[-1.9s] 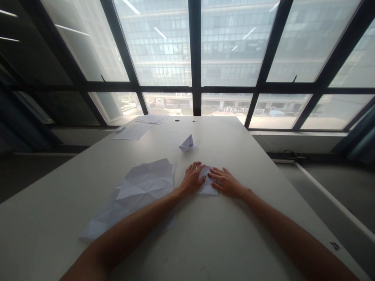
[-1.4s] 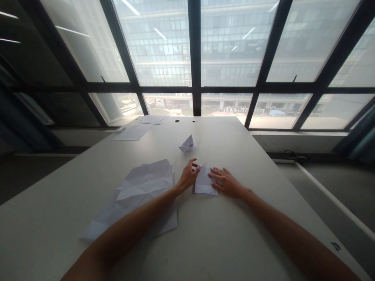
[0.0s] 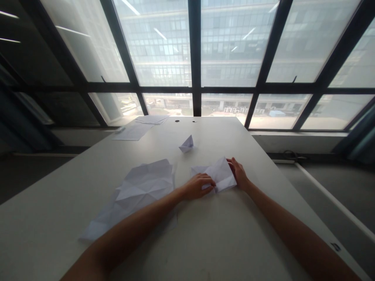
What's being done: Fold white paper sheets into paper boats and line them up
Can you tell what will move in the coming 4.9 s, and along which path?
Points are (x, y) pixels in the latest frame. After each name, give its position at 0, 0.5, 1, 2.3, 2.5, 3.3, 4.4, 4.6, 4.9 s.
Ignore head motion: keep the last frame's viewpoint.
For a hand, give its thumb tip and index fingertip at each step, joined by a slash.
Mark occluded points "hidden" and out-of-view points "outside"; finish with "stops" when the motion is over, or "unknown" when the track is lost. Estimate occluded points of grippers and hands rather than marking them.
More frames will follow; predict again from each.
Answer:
white paper folded into a boat: (217, 176) (214, 180) (212, 182) (210, 184) (210, 184) (207, 180) (215, 185) stops
left hand: (214, 189)/(217, 189) (208, 181)/(212, 174) (205, 177)/(207, 166) (210, 185)/(212, 171) (210, 183)/(212, 171) (201, 173)/(199, 164) (214, 195)/(221, 180) stops
right hand: (232, 158)/(222, 162) (221, 170)/(220, 166) (219, 172)/(216, 174) (214, 183)/(209, 180) (212, 183)/(209, 180) (216, 179)/(215, 179) (220, 180)/(215, 172) stops

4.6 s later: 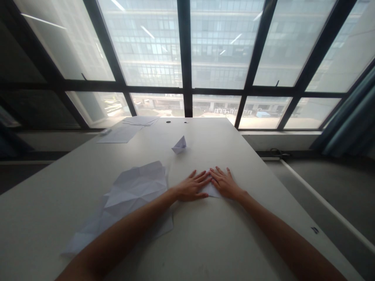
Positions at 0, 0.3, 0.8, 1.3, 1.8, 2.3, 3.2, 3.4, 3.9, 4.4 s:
white paper folded into a boat: (209, 186) (209, 185) (210, 181) (208, 176) (207, 177) (208, 177) (208, 175) stops
left hand: (208, 197)/(215, 179) (208, 197)/(215, 179) (208, 196)/(214, 180) (206, 183)/(208, 179) (197, 174)/(202, 170) (201, 178)/(205, 177) (197, 175)/(201, 165) (197, 170)/(201, 164) (198, 171)/(201, 165) (208, 188)/(212, 175)
right hand: (212, 181)/(208, 172) (212, 181)/(208, 171) (214, 179)/(209, 174) (210, 185)/(210, 181) (217, 176)/(213, 171) (216, 176)/(215, 174) (218, 174)/(217, 168) (218, 170)/(217, 172) (219, 172)/(216, 166) (219, 173)/(217, 172)

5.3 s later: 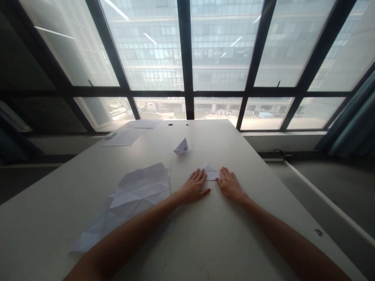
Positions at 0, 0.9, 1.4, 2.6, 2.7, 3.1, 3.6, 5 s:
white paper folded into a boat: (211, 173) (208, 172) (208, 162) (220, 166) stops
left hand: (211, 190)/(207, 174) (199, 176)/(200, 166) (201, 170)/(199, 164) (204, 174)/(204, 169) (204, 174)/(204, 169) (205, 173)/(205, 173) (204, 173)/(203, 169) (204, 176)/(205, 175)
right hand: (217, 179)/(220, 170) (220, 177)/(217, 170) (220, 168)/(222, 163) (215, 174)/(216, 172) stops

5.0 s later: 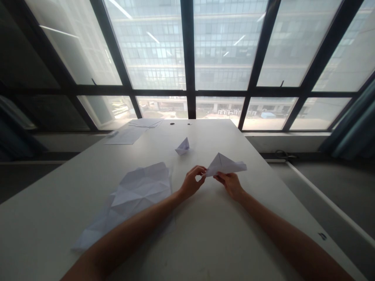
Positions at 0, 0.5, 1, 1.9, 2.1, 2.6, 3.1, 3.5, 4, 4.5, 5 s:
white paper folded into a boat: (223, 165) (221, 166) (221, 166) (211, 163) (211, 163) (209, 161) (211, 162) (212, 163) (213, 162) (212, 164) (215, 175)
left hand: (206, 176)/(206, 175) (205, 172)/(204, 168) (209, 175)/(208, 178) (199, 170)/(199, 170) (200, 170)/(200, 169) (199, 168)/(199, 169) (200, 169)/(199, 169) (200, 170)/(200, 170) (200, 169)/(200, 169) (200, 168)/(200, 170) (203, 181)/(208, 171)
right hand: (217, 173)/(218, 170) (217, 174)/(217, 172) (217, 174)/(217, 172) (230, 167)/(229, 165) (229, 168)/(229, 164) (230, 169)/(227, 164) (228, 165)/(227, 169) (231, 164)/(233, 164) (232, 164)/(231, 162) (228, 166)/(228, 166) (230, 171)/(228, 167)

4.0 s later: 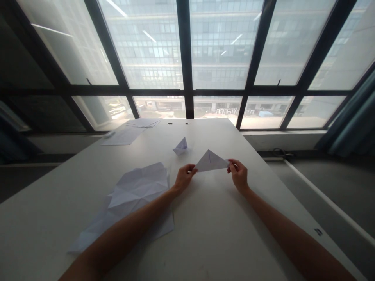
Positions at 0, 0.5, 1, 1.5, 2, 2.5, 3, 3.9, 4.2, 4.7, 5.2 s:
white paper folded into a boat: (211, 162) (210, 163) (213, 174) (212, 178) (210, 179) (211, 178) (210, 177) (206, 177) (209, 177) (208, 174) (213, 176)
left hand: (198, 169)/(198, 168) (198, 168)/(198, 170) (201, 181)/(206, 170) (206, 189)/(215, 179) (208, 190)/(213, 177) (209, 190)/(209, 173) (206, 189)/(209, 171) (202, 173)/(207, 167) (200, 173)/(205, 164) (204, 177)/(203, 162) (207, 184)/(211, 178)
right hand: (230, 163)/(228, 161) (226, 165)/(226, 165) (228, 170)/(226, 166) (223, 172)/(220, 170) (211, 182)/(211, 172) (219, 177)/(220, 169) (220, 176)/(217, 172) (219, 176)/(210, 168) (220, 176)/(211, 169) (216, 173)/(217, 162) (220, 176)/(215, 169)

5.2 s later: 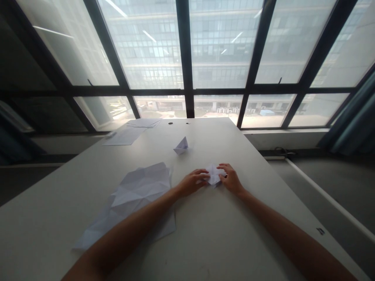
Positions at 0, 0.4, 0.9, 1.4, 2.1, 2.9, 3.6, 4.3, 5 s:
white paper folded into a boat: (214, 175) (213, 177) (212, 181) (211, 182) (213, 184) (211, 175) (208, 172) stops
left hand: (208, 183)/(212, 177) (209, 184)/(212, 180) (205, 176)/(207, 178) (204, 177)/(208, 173) (206, 179)/(206, 167) (205, 172)/(202, 160) (209, 179)/(214, 179) (209, 177)/(213, 182) (210, 176)/(210, 182)
right hand: (221, 175)/(216, 168) (225, 179)/(215, 176) (219, 174)/(217, 177) (220, 176)/(216, 176) (216, 179)/(217, 174) (217, 172)/(215, 169) (212, 174)/(210, 172) (211, 175)/(212, 178) (211, 176)/(214, 181)

